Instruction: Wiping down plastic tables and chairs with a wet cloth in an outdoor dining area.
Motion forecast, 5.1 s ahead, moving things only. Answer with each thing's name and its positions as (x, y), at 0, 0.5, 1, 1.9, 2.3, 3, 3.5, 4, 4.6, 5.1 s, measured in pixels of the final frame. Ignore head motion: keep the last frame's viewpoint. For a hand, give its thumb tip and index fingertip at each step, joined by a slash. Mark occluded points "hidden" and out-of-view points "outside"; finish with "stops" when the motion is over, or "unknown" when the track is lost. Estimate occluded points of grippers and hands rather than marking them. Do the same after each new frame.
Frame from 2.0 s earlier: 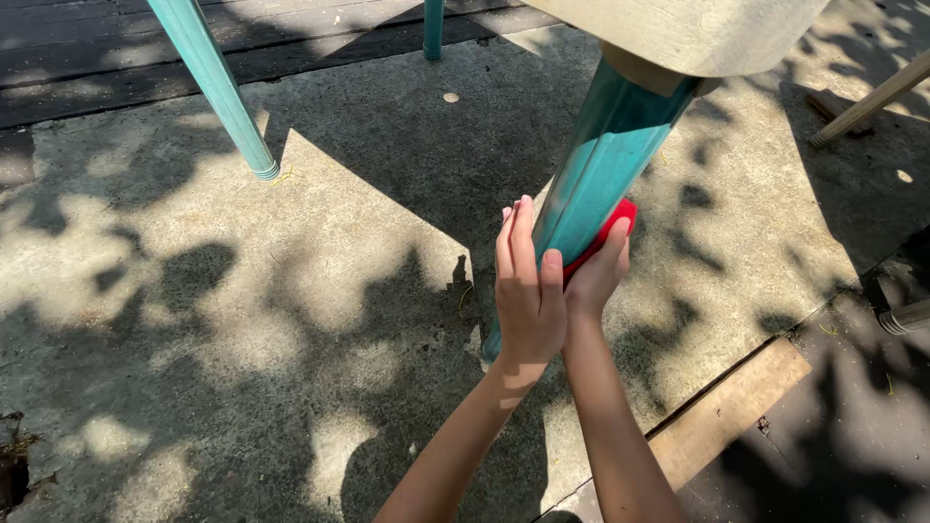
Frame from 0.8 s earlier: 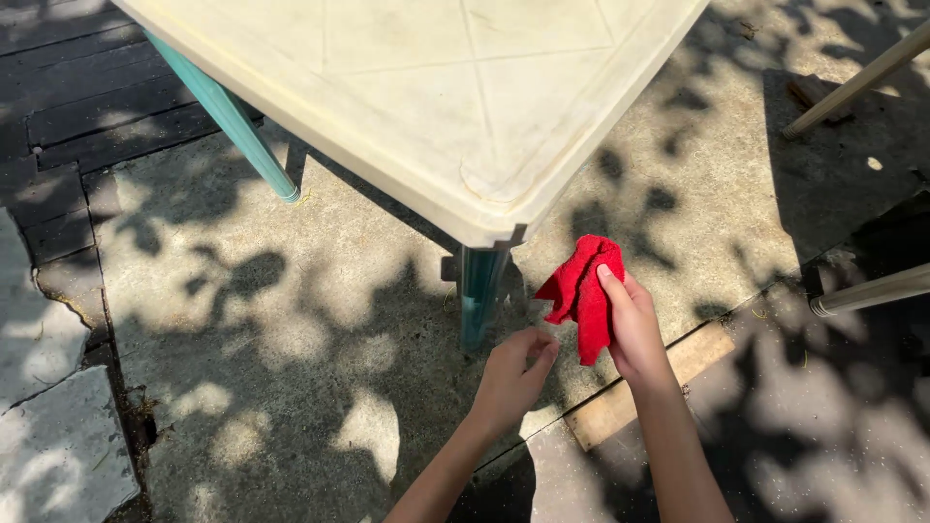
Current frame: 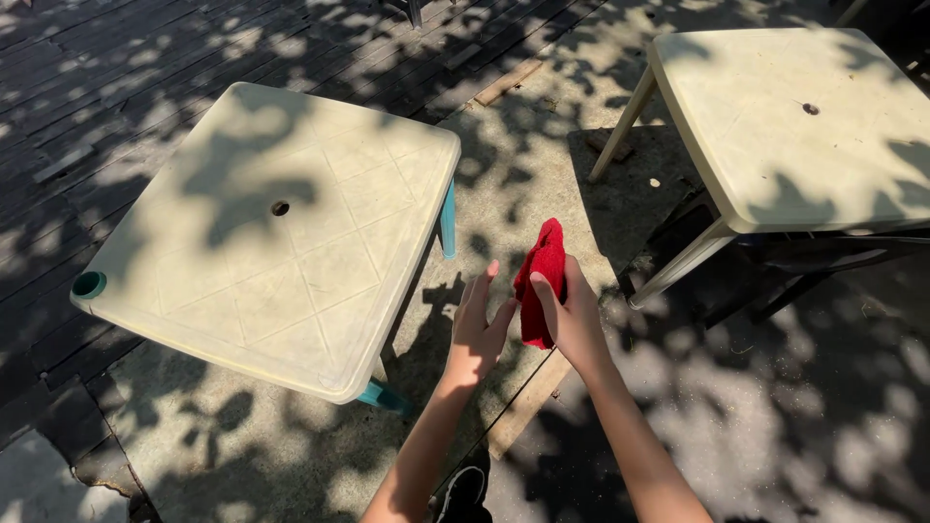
red cloth: (541, 280) (590, 199) (580, 91) (498, 2) outside (483, 122) (444, 173) (446, 185) stops
left hand: (514, 302)/(498, 260) (557, 198)/(546, 181) (561, 88)/(545, 85) outside/(477, 0) outside/(485, 4) (494, 131)/(485, 141) (464, 173)/(455, 180) (481, 171)/(468, 182) (474, 182)/(463, 193) (469, 167)/(460, 177)
right hand: (530, 274)/(539, 271) (589, 181)/(588, 190) (569, 86)/(564, 90) outside/(482, 9) outside/(480, 2) (480, 118)/(479, 128) (452, 176)/(446, 175) (454, 193)/(453, 191) (445, 191)/(447, 192) (445, 180)/(433, 173)

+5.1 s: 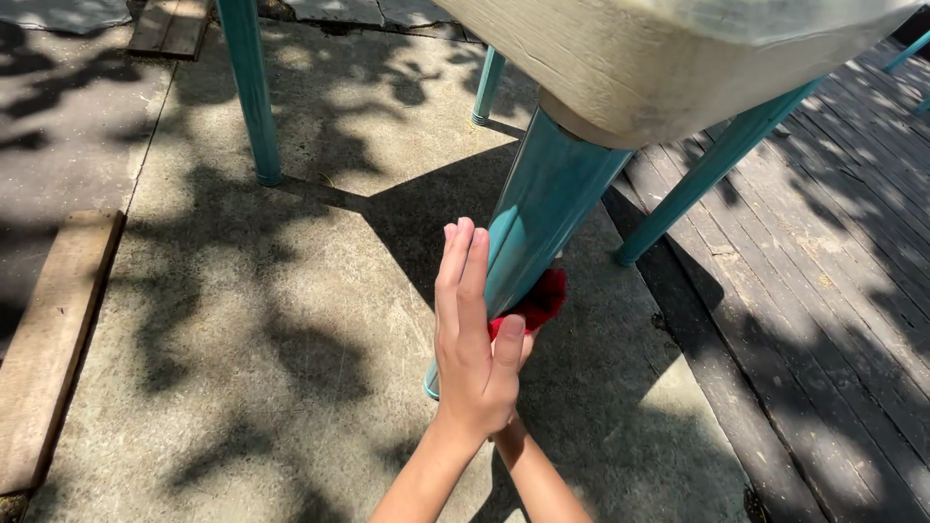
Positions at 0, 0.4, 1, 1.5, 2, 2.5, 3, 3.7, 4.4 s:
red cloth: (538, 301) (560, 250) (586, 248) (501, 233) (478, 283) (646, 399) hidden hidden outside
left hand: (519, 312)/(485, 235) (545, 280)/(498, 198) (524, 281)/(471, 206) (483, 304)/(415, 231) (477, 327)/(430, 234) (762, 267)/(701, 117) unknown
right hand: (546, 300)/(582, 266) (587, 215)/(594, 192) (484, 296)/(530, 281) (460, 236)/(454, 218) (432, 308)/(413, 291) (578, 349)/(575, 364) unknown

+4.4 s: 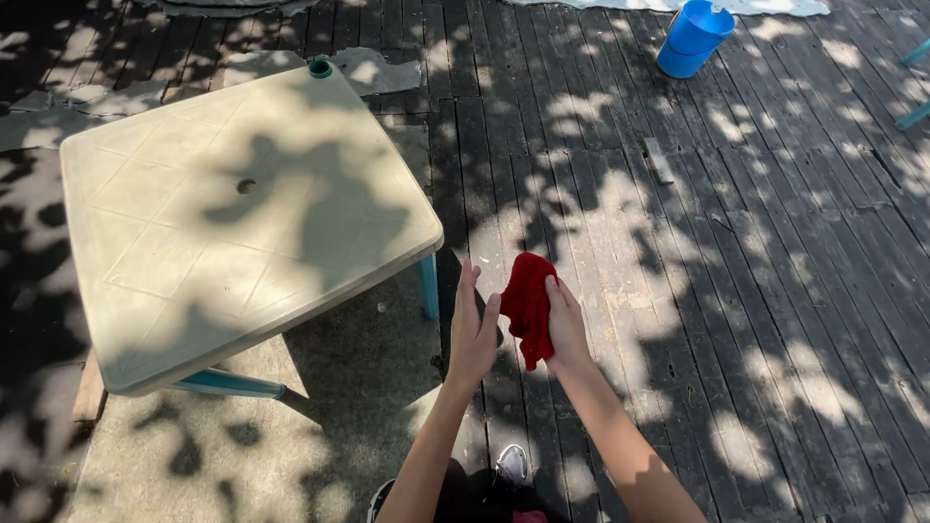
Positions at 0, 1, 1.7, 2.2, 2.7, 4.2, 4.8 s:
red cloth: (529, 307) (485, 311) (440, 264) (434, 273) (424, 271) (440, 246) (443, 235)
left hand: (493, 294)/(467, 258) (464, 332)/(447, 326) (435, 300)/(420, 288) (439, 286)/(419, 275) (432, 284)/(409, 277) (443, 270)/(424, 262) (452, 262)/(431, 255)
right hand: (548, 275)/(538, 273) (484, 286)/(472, 294) (441, 269)/(442, 252) (431, 287)/(428, 276) (427, 282)/(418, 280) (443, 239)/(444, 234) (443, 220)/(433, 217)

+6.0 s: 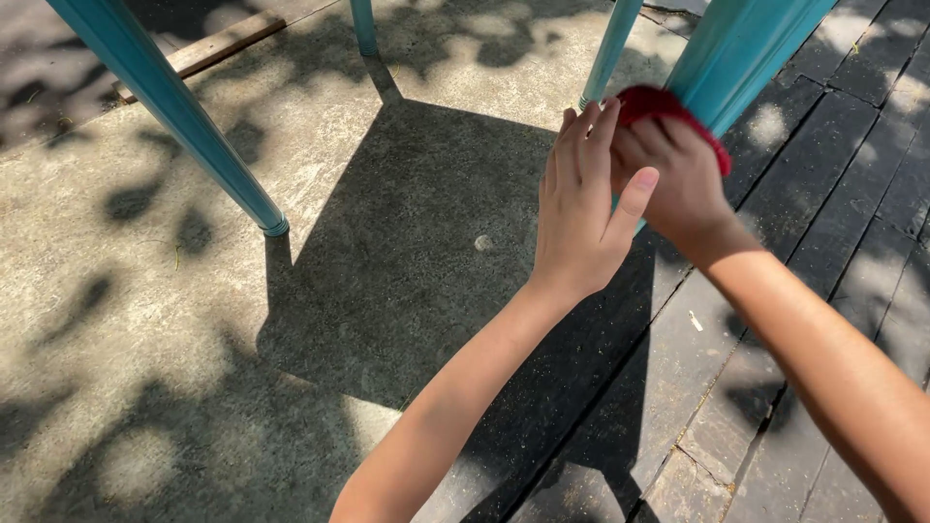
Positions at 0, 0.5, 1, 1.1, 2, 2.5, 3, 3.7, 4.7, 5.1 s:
red cloth: (666, 119) (657, 167) (667, 144) (646, 197) (676, 64) (737, 14) (695, 111) (744, 107) (699, 177) (646, 238)
left hand: (651, 176)/(612, 107) (663, 183)/(629, 117) (636, 198)/(603, 154) (639, 208)/(604, 163) (605, 160)/(602, 106) (631, 168)/(616, 110) (629, 178)/(626, 120) (678, 209)/(651, 151) (684, 222)/(688, 174) (749, 178)/(740, 157)
right hand: (621, 162)/(607, 138) (603, 190)/(611, 184) (611, 170)/(622, 165) (620, 218)/(624, 210) (637, 91)/(630, 66) (687, 60)/(687, 21) (661, 140)/(649, 112) (735, 112)/(815, 66) (726, 105)/(692, 110) (673, 214)/(653, 219)

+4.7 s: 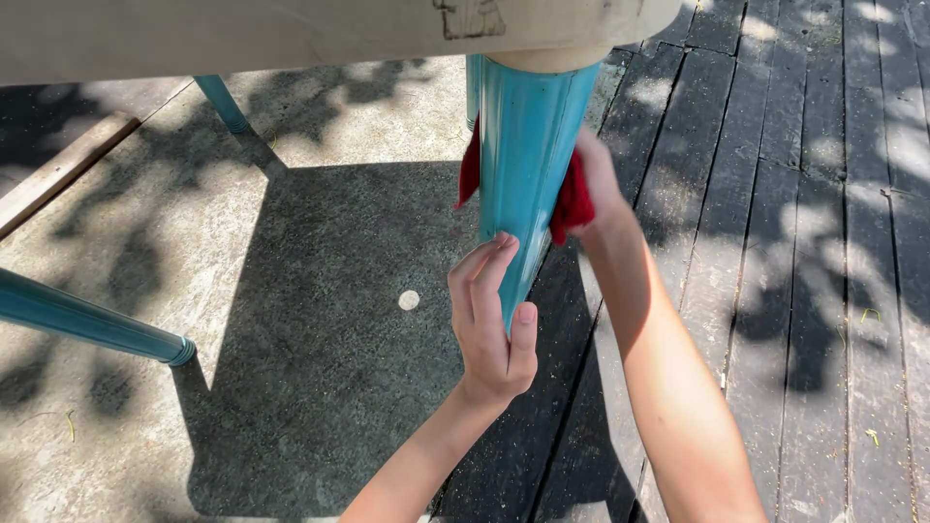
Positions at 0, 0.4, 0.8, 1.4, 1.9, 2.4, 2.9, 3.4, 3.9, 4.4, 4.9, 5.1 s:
red cloth: (567, 196) (540, 267) hidden hidden hidden hidden hidden hidden outside outside outside outside
left hand: (530, 300)/(519, 239) (567, 252)/(557, 219) unknown
right hand: (564, 119)/(538, 127) (558, 236)/(543, 242) unknown

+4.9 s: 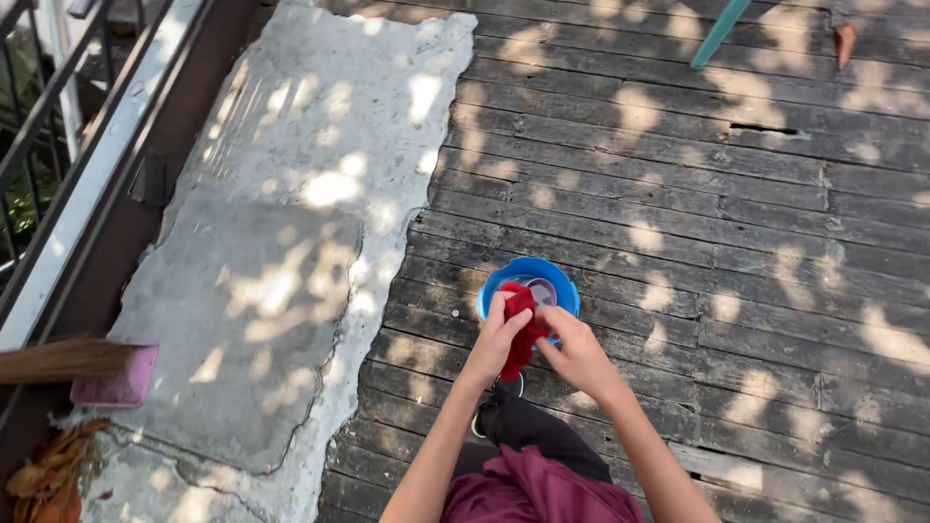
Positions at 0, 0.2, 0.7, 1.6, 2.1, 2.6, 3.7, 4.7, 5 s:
red cloth: (520, 328) (534, 285) (562, 245) (526, 224) (498, 249) (515, 275) (522, 277) (531, 266) (535, 262)
pink plastic water dipper: (539, 293) (539, 293) (539, 293) (539, 293) (543, 297) (530, 309) (517, 333) (530, 316) (531, 324)
left hand: (533, 307)/(530, 303) (530, 277)/(538, 268) (541, 239)/(547, 232) (521, 194)/(511, 196) (513, 252)/(509, 252) (527, 271)/(522, 269) (540, 272)/(526, 272) (549, 258)/(544, 269) (555, 251)/(547, 263)
right hand: (537, 341)/(529, 319) (568, 283)/(560, 272) (606, 244)/(589, 238) (548, 251)/(546, 241) (511, 302)/(510, 302) (521, 304)/(516, 316) (497, 309)/(490, 312) (505, 287)/(499, 295) (515, 300)/(505, 303)

